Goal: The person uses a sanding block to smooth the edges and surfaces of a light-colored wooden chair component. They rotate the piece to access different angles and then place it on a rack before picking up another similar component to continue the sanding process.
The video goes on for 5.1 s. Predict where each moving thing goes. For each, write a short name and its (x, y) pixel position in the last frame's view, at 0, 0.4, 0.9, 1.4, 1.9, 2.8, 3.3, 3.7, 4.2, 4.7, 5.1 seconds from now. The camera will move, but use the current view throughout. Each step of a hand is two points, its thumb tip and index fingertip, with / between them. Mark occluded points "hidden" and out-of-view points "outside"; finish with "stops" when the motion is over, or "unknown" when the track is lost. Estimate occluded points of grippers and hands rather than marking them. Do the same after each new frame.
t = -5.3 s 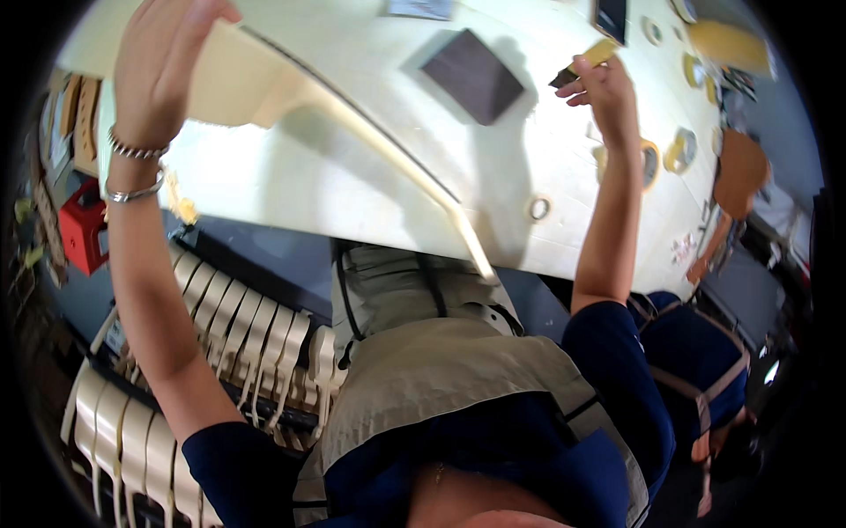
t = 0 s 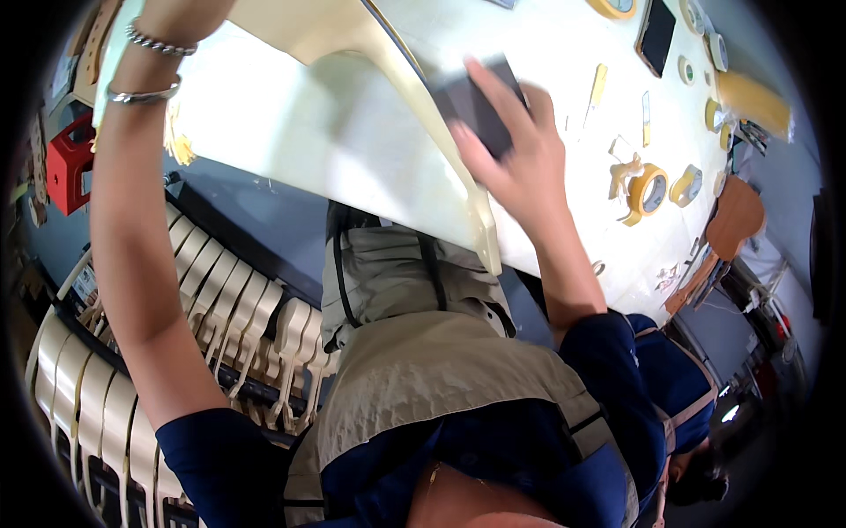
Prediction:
cream ukulele with solid headstock: (346, 33) (352, 20) (227, 215) (311, 320) (296, 338) (266, 325) (265, 324) (265, 324) (265, 324) hidden hidden
cream ukulele with slotted headstock: hidden hidden (290, 343) (290, 343) (290, 343) (290, 343) (283, 331) (294, 360) (280, 461) (287, 455) (342, 239)
dark gray sanding block: (478, 108) (526, 85) stops
left hand: outside outside (338, 238)/(335, 247) (310, 312)/(303, 318) (297, 334)/(293, 341) (271, 346)/(273, 344) (295, 372)/(304, 371) (316, 361)/(309, 364) (272, 448)/(268, 434) outside/(209, 524) (144, 469)/(141, 464)
right hand: (454, 132)/(467, 68) (435, 144)/(457, 83) (376, 273)/(359, 239) (342, 323)/(339, 304) (336, 325)/(333, 307) (341, 335)/(339, 317) (346, 334)/(345, 317) (345, 339)/(343, 321) (353, 320)/(349, 300) (433, 204)/(392, 140) (566, 139)/(524, 95)

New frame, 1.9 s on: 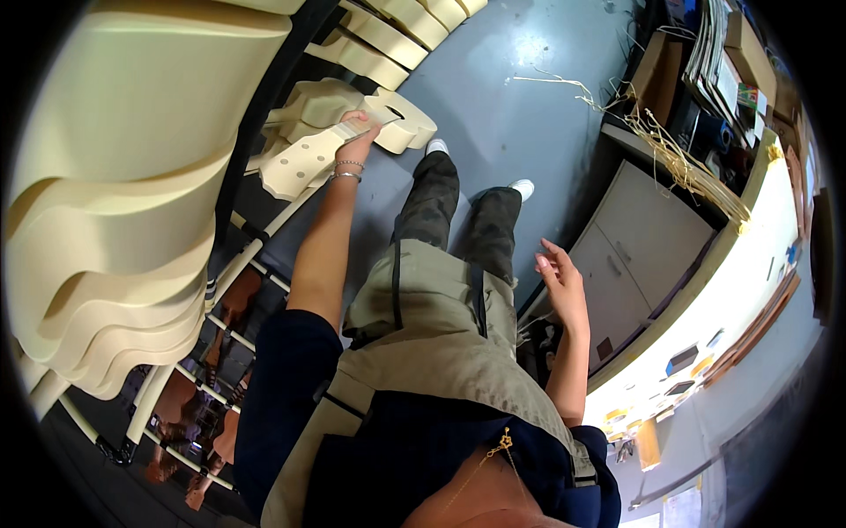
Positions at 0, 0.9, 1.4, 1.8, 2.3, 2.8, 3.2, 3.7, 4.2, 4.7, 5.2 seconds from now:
cream ukulele with solid headstock: (377, 125) (353, 59) (355, 58) (355, 58) (355, 58) hidden hidden hidden hidden hidden hidden
cream ukulele with slotted headstock: (315, 102) (315, 102) (343, 87) (332, 121) (616, 387) (716, 417) (710, 356) (720, 358) (742, 330) (749, 323) (745, 336)
left hand: (380, 126)/(364, 118) (305, 65)/(300, 66) (256, 109)/(254, 120) (318, 154)/(307, 141) (493, 274)/(504, 233) unknown
right hand: (540, 259)/(543, 243) (521, 262)/(527, 249) (513, 264)/(519, 251) (504, 262)/(511, 248) (552, 282)/(557, 266) (694, 368)/(696, 333) (683, 388)/(688, 367) (701, 384)/(698, 360) (712, 368)/(709, 344) (717, 354)/(714, 329) (715, 364)/(713, 340)

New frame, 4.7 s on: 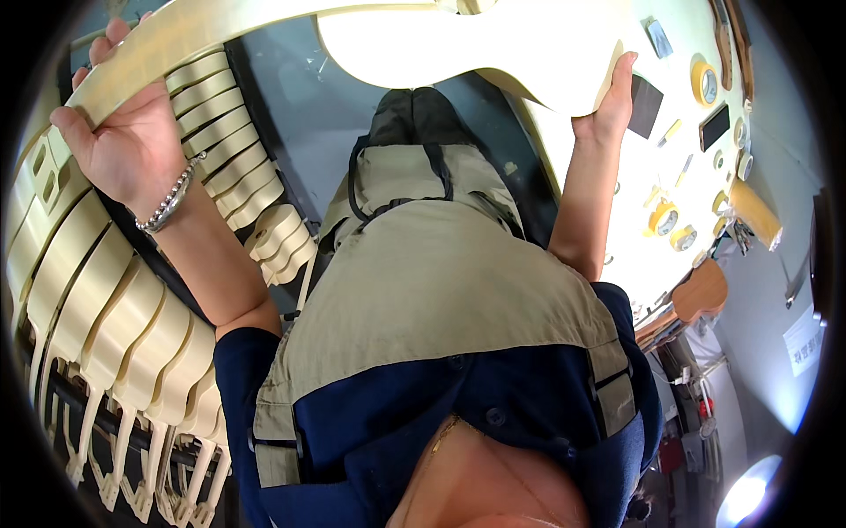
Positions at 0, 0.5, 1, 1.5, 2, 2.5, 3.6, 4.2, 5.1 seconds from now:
cream ukulele with slotted headstock: (423, 37) (452, 38) (417, 69) (489, 80) (475, 40) (564, 43) (578, 1) (580, 31) outside
left hand: (51, 130)/(73, 93) (54, 129)/(77, 99) (66, 140)/(84, 121) (41, 184)/(43, 146) (276, 65)/outside (631, 9)/outside unknown
right hand: (632, 59)/(602, 38) (656, 71)/(626, 47) (641, 114)/(619, 82) (657, 153)/(639, 112) (659, 148)/(636, 110) (665, 160)/(650, 121) (656, 186)/(641, 127) (600, 139)/(615, 119) (596, 129)/(650, 116)

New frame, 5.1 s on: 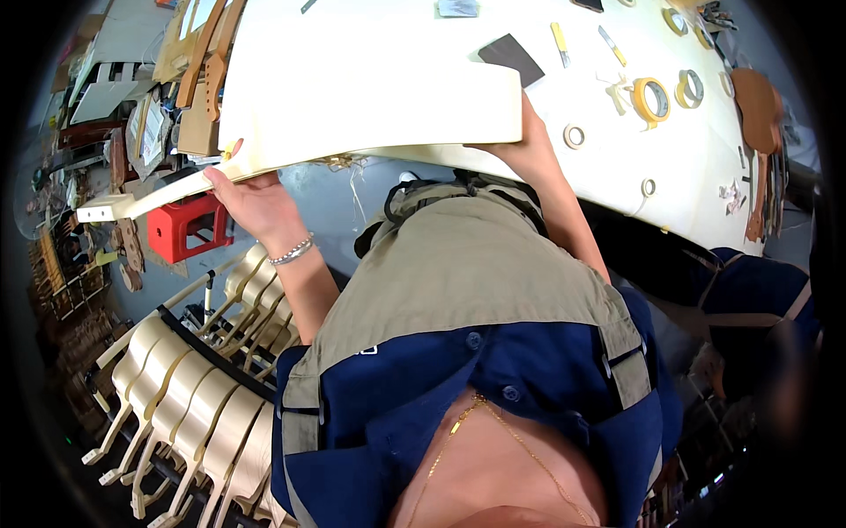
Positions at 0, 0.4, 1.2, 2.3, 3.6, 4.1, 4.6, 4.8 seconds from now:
cream ukulele with slotted headstock: (337, 116) (340, 156) (347, 141) (398, 84) (336, 104) (346, 123) (381, 112) (393, 95)
left hand: (205, 177)/(221, 150) (316, 172)/(302, 153) (213, 175)/(217, 157) (330, 76)/(336, 21) (205, 139)/(227, 111) (233, 146)/(246, 107) (275, 130)/(276, 89) (242, 115)/(219, 79)
right hand: (465, 142)/(487, 79) (425, 200)/(426, 74) (447, 154)/(471, 71) (441, 144)/(486, 39) (525, 97)/(475, 90) (502, 134)/(499, 103) (514, 125)/(501, 93) (549, 92)/(514, 81)

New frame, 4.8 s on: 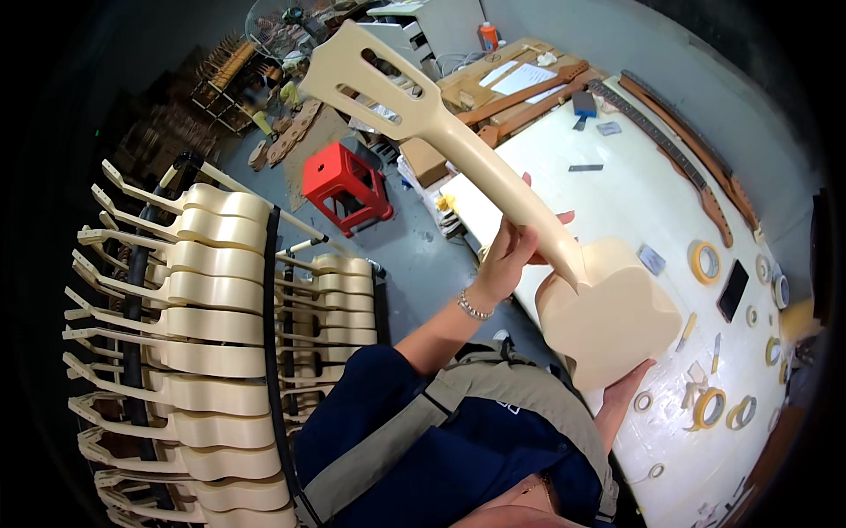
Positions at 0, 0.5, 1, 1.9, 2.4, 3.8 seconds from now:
cream ukulele with slotted headstock: (582, 288) (583, 275) (571, 281) (465, 248) (488, 249) (617, 275)
left hand: (534, 224)/(530, 180) (512, 210)/(524, 169) (517, 212)/(538, 178) (490, 204)/(479, 183) (518, 199)/(508, 179) (601, 273)/(607, 281)
right hand: (654, 360)/(640, 336) (645, 351)/(630, 334) (587, 377)/(587, 366) (619, 320)/(577, 313) (604, 303)/(593, 288) (651, 216)/(653, 205)

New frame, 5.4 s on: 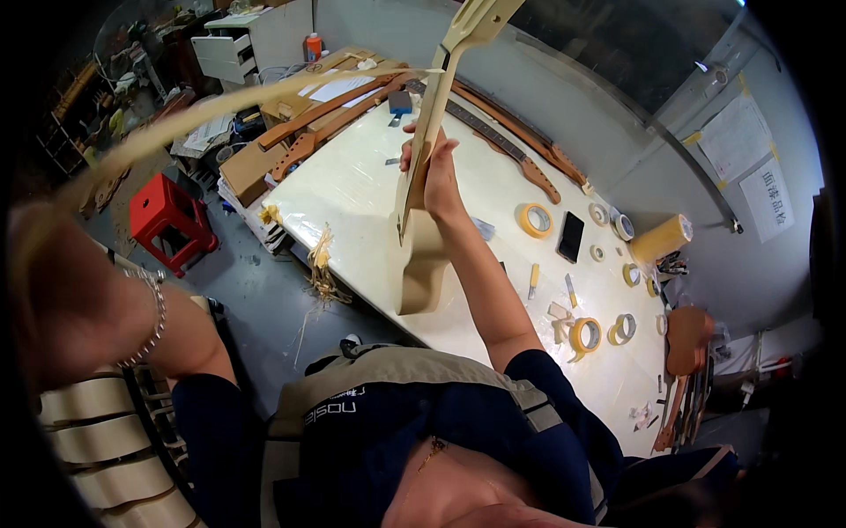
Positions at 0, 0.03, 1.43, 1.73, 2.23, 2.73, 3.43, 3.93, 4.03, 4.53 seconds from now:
cream ukulele with slotted headstock: (420, 224) (420, 222) (478, 264) (452, 341) (442, 340) (445, 337) stops
blade with yellow taped handle: (533, 280) (533, 280) (533, 280) (533, 280) (533, 278) (534, 276) (498, 277) (486, 281) (472, 292) (458, 299)
long strip of masking tape: (198, 116) (203, 163) (325, 238) (331, 247) stops
right hand: (457, 139)/(405, 129) (459, 135)/(403, 125) (483, 186)/(467, 205) (424, 264)/(420, 290) (503, 257)/(514, 268) (526, 279)/(534, 281) (496, 281)/(493, 262) (475, 283)/(469, 276) (469, 296)/(466, 290) (466, 295)/(469, 294)

